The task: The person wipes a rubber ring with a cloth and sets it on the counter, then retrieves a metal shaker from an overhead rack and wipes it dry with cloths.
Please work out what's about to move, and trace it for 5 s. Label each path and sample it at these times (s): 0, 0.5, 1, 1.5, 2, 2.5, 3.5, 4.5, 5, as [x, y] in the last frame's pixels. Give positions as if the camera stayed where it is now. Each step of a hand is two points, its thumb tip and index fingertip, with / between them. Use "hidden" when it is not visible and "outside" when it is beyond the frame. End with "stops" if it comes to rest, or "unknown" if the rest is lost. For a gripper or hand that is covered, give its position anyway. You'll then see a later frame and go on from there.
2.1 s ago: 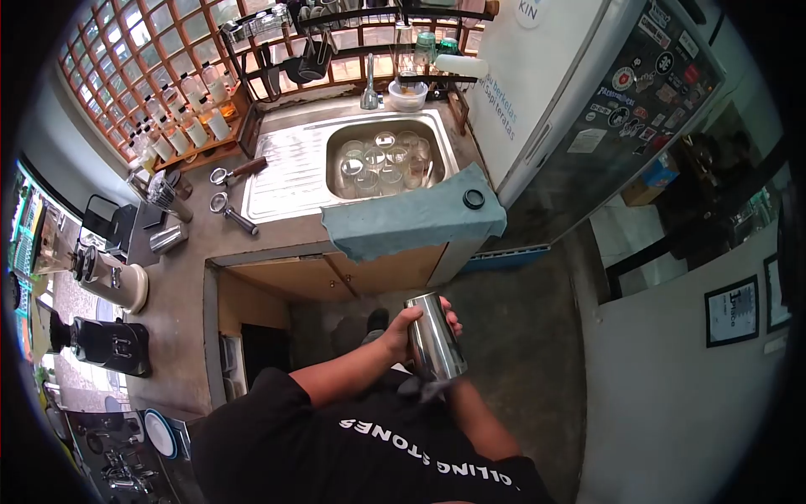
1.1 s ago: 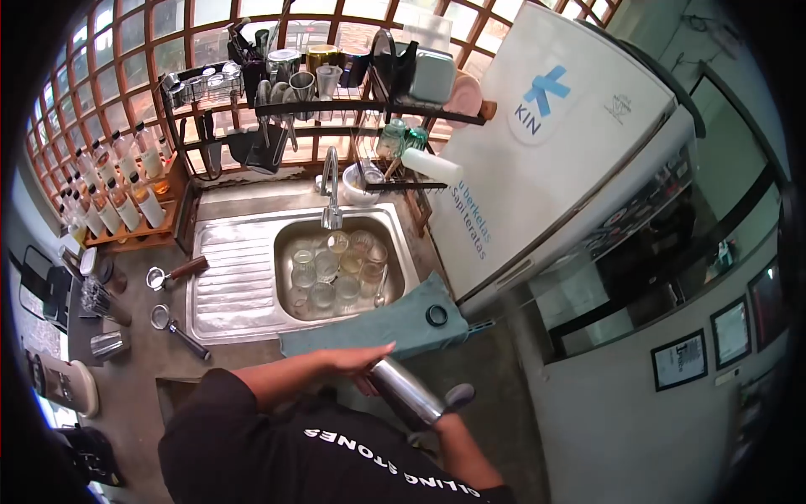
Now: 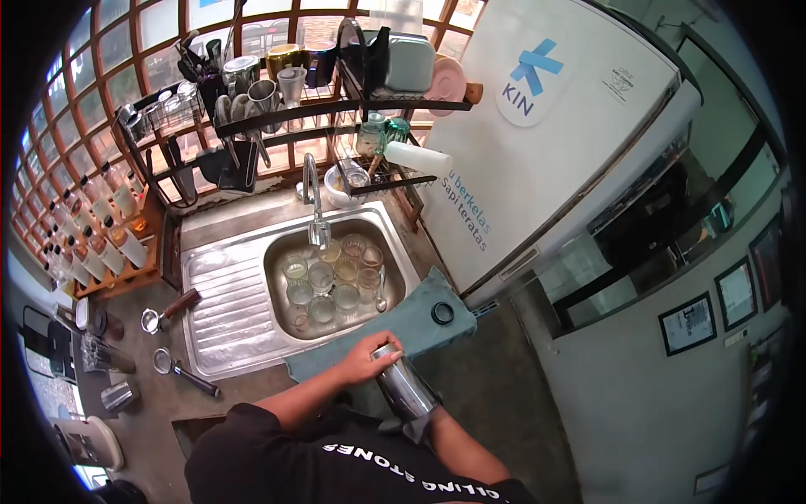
steel cocktail shaker tin: [404, 383] [396, 402] [431, 416] [460, 461] [459, 476] [469, 462] [430, 488] [337, 389] [319, 362]
grey and yellow cloth: [413, 421] [422, 426] [459, 434] [458, 483] [486, 485] [493, 470] [451, 493] [381, 450] [443, 456]
left hand: [398, 356]/[397, 350] [398, 362]/[395, 371] [434, 386]/[427, 388] [457, 441]/[470, 438] [465, 455]/[456, 457] [475, 443]/[467, 444] [437, 468]/[435, 469] [320, 354]/[340, 353] [298, 323]/[329, 323]
right hand: [381, 387]/[381, 369] [375, 414]/[374, 395] [414, 427]/[413, 405] [442, 455]/[440, 438] [449, 469]/[446, 453] [449, 453]/[446, 439] [414, 473]/[403, 465] [361, 466]/[363, 441] [424, 449]/[440, 430]

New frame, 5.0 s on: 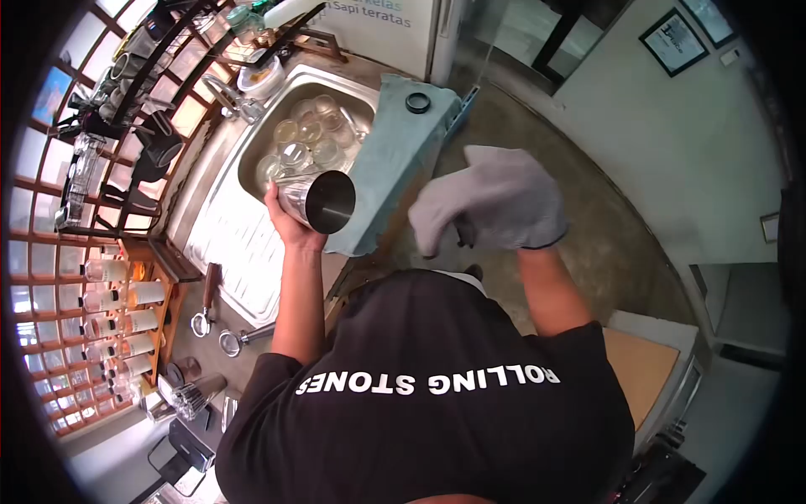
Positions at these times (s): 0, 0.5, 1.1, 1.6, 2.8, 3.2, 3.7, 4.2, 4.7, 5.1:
steel cocktail shaker tin: [317, 202] [334, 231] [350, 258] [300, 224] [305, 263] [313, 267] [368, 258] [401, 148] [374, 125] [436, 139]
grey and yellow cloth: [489, 202] [404, 271] [409, 291] [388, 246] [392, 293] [409, 274] [446, 261] [483, 172] [488, 117] [502, 118]
left hand: [272, 181]/[299, 160] [275, 214]/[310, 183] [319, 262]/[316, 209] [254, 210]/[285, 193] [255, 269]/[268, 226] [304, 305]/[273, 236] [334, 295]/[362, 224] [361, 140]/[392, 90] [345, 140]/[311, 113] [425, 135]/[399, 106]
right hand: [464, 207]/[463, 172] [352, 279]/[345, 253] [308, 255]/[341, 199] [365, 266]/[344, 247] [347, 306]/[332, 271] [370, 257]/[366, 252] [376, 284]/[377, 266] [437, 212]/[427, 200] [465, 145]/[454, 130] [496, 137]/[474, 133]

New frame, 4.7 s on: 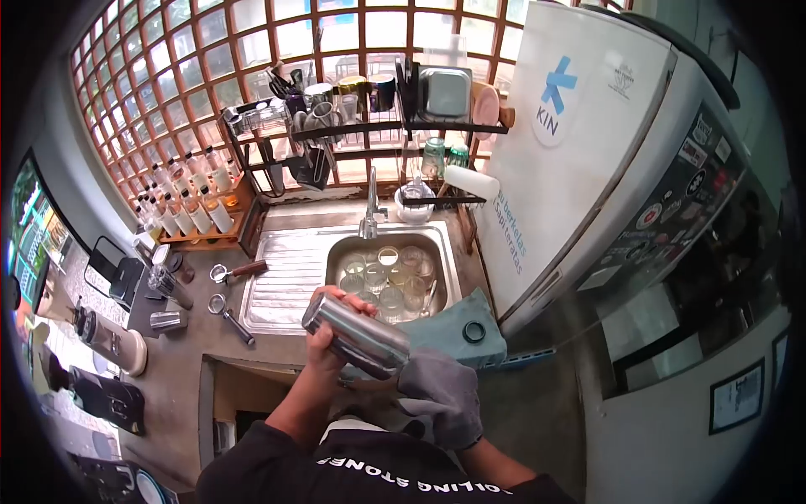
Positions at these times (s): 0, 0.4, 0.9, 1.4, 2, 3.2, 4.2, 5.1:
steel cocktail shaker tin: [358, 336] [388, 376] [442, 396] [433, 424] [361, 424] [302, 320] [298, 362] [289, 355]
grey and yellow cloth: [441, 394] [451, 404] [469, 378] [433, 380] [385, 371] [334, 317] [308, 335] [303, 350]
left hand: [328, 330]/[344, 294] [371, 369]/[392, 339] [453, 423]/[462, 386] [423, 442]/[457, 420] [340, 440]/[375, 418] [306, 357]/[300, 309] [306, 388]/[323, 353] [275, 383]/[309, 371]
right hand: [403, 395]/[414, 381] [430, 409]/[426, 394] [456, 372]/[440, 368] [422, 397]/[413, 382] [370, 384]/[359, 378] [313, 318]/[322, 318] [296, 338]/[309, 341] [290, 342]/[295, 340]

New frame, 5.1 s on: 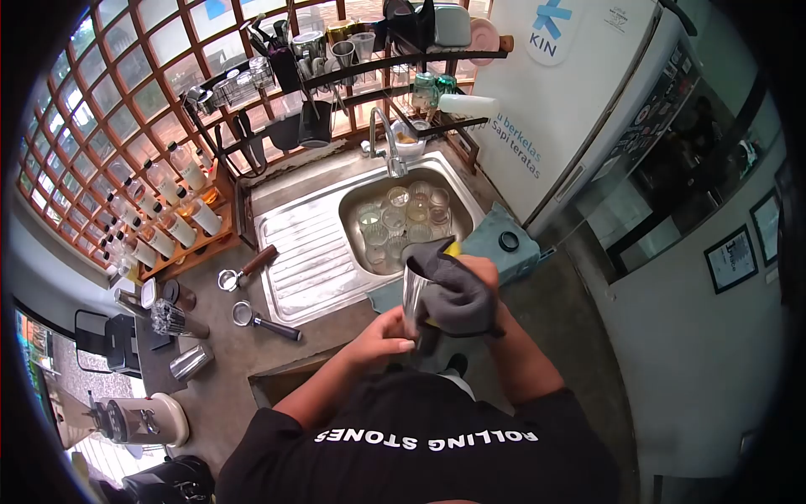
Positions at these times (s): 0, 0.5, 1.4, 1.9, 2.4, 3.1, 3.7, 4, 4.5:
steel cocktail shaker tin: [419, 310] [397, 307] [381, 318] [364, 309] [358, 339] [369, 278] [418, 305] [475, 290] [475, 298]
grey and yellow cloth: [453, 290] [442, 300] [396, 281] [375, 292] [384, 315] [380, 282] [463, 277] [501, 233] [512, 261]
left hand: [410, 351]/[429, 322] [409, 358]/[425, 326] [381, 285]/[401, 277] [370, 304]/[390, 300] [370, 310]/[395, 314] [395, 311]/[393, 289] [401, 276]/[445, 294] [447, 269]/[485, 306] [443, 271]/[478, 283]
right hand: [432, 290]/[438, 285] [421, 306]/[430, 287] [379, 284]/[397, 274] [368, 300]/[376, 289] [378, 321]/[378, 297] [368, 305]/[375, 297] [425, 296]/[431, 280] [504, 234]/[499, 224] [523, 282]/[490, 245]

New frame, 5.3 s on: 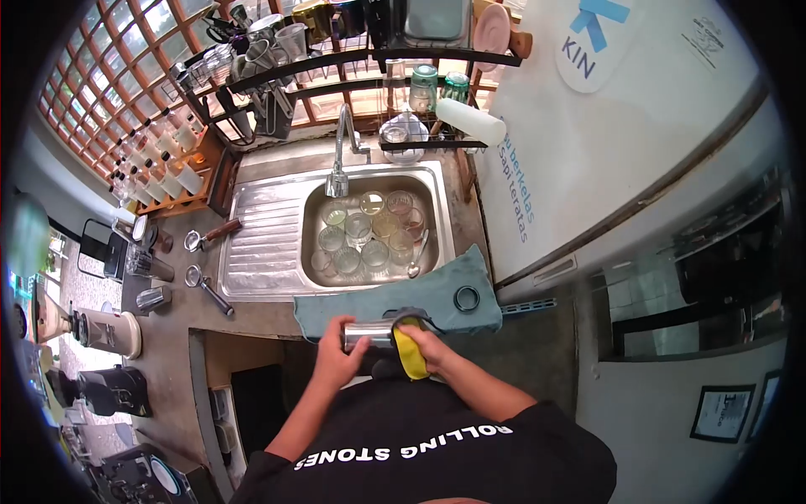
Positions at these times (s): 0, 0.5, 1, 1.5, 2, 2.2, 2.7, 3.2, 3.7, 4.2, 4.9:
steel cocktail shaker tin: [375, 336] [362, 373] [349, 323] [315, 357] [323, 376] [326, 383] [336, 402] [364, 388] [398, 369] [439, 344] [417, 323]
grey and yellow cloth: [408, 345] [377, 340] [360, 316] [315, 360] [282, 406] [284, 417] [357, 411] [416, 350] [432, 337] [464, 337] [434, 334]
left hand: [363, 336]/[353, 323] [353, 347]/[368, 363] [321, 320]/[331, 324] [302, 339]/[318, 340] [271, 407]/[286, 381] [290, 401]/[309, 387] [339, 402]/[337, 385] [384, 316]/[397, 322] [400, 301]/[402, 300] [438, 325]/[448, 305] [460, 295]/[429, 290]
right hand: [396, 329]/[385, 331] [393, 384]/[362, 351] [366, 315]/[362, 283] [311, 383]/[306, 336] [280, 451]/[261, 407] [290, 447]/[282, 417] [368, 413]/[375, 392] [409, 380]/[433, 345] [425, 362]/[452, 330] [458, 337]/[444, 315] [418, 332]/[421, 308]

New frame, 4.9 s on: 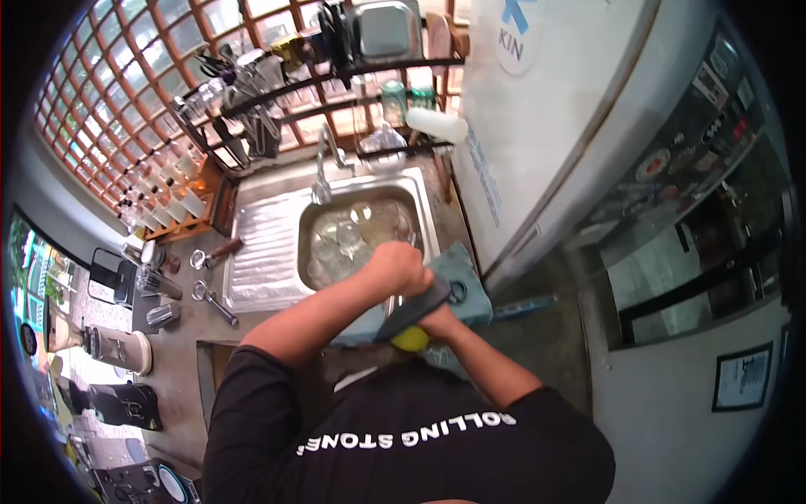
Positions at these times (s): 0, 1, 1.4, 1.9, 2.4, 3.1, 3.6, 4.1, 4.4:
steel cocktail shaker tin: [397, 306] [372, 327] [407, 331] [334, 349] [256, 408] [331, 388] [364, 304] hidden hidden
grey and yellow cloth: [416, 318] [396, 327] [402, 343] [338, 358] [268, 410] [336, 395] [357, 288] hidden hidden
left hand: [431, 274]/[404, 273] [407, 291]/[378, 293] [407, 275]/[407, 253] [311, 393]/[274, 352] [263, 446]/[219, 400] [288, 431]/[268, 360] [312, 354]/[305, 308] [310, 311]/[332, 312] [296, 309]/[310, 296]
right hand: [400, 316]/[402, 294] [379, 325]/[374, 305] [420, 319]/[400, 312] [355, 345]/[337, 331] [266, 408]/[260, 380] [335, 392]/[337, 367] [372, 324]/[365, 304] [317, 353]/[302, 327] [308, 341]/[316, 318]

